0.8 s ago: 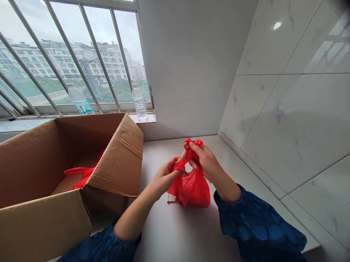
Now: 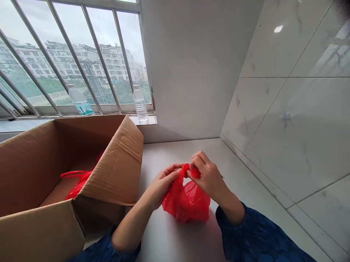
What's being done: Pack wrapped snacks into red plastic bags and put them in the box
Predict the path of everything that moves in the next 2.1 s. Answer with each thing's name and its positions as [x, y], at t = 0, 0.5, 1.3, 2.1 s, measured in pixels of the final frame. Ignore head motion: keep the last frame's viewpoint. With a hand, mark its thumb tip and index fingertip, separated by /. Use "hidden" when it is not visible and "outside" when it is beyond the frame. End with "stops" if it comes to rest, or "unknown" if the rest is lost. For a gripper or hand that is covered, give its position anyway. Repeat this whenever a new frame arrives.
red plastic bag of snacks: [186, 199] [183, 192] [182, 197] [181, 204]
left hand: [183, 170]/[187, 167] [168, 166]/[165, 164] [173, 187]/[177, 179] [176, 203]/[175, 187]
right hand: [190, 168]/[192, 172] [204, 180]/[214, 185] [196, 188]/[186, 184] [187, 214]/[186, 188]

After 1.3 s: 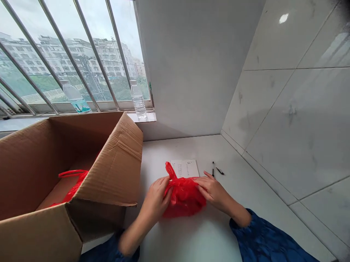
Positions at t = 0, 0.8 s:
left hand: [173, 186]/[177, 178] [177, 202]/[176, 186]
right hand: [198, 186]/[187, 182] [188, 213]/[187, 187]

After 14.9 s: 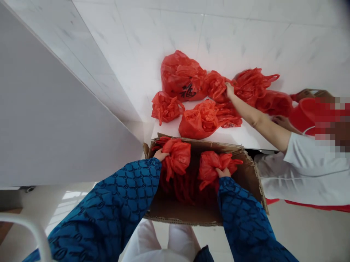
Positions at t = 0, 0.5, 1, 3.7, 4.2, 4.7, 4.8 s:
bunch of tied red bags: [176, 156] [162, 157] outside outside outside outside outside
bunch of tied red bags: [214, 167] [214, 178] hidden outside outside outside outside
left hand: [170, 148]/[169, 148] [152, 152]/[152, 151] outside outside unknown
right hand: [216, 166]/[218, 164] [217, 172]/[219, 172] unknown

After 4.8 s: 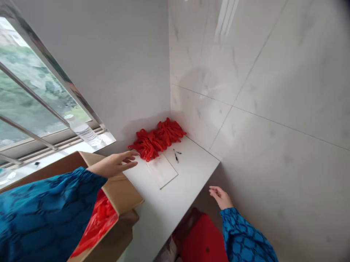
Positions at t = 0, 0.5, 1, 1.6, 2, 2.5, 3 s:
right hand: [211, 190]/[210, 189] outside unknown

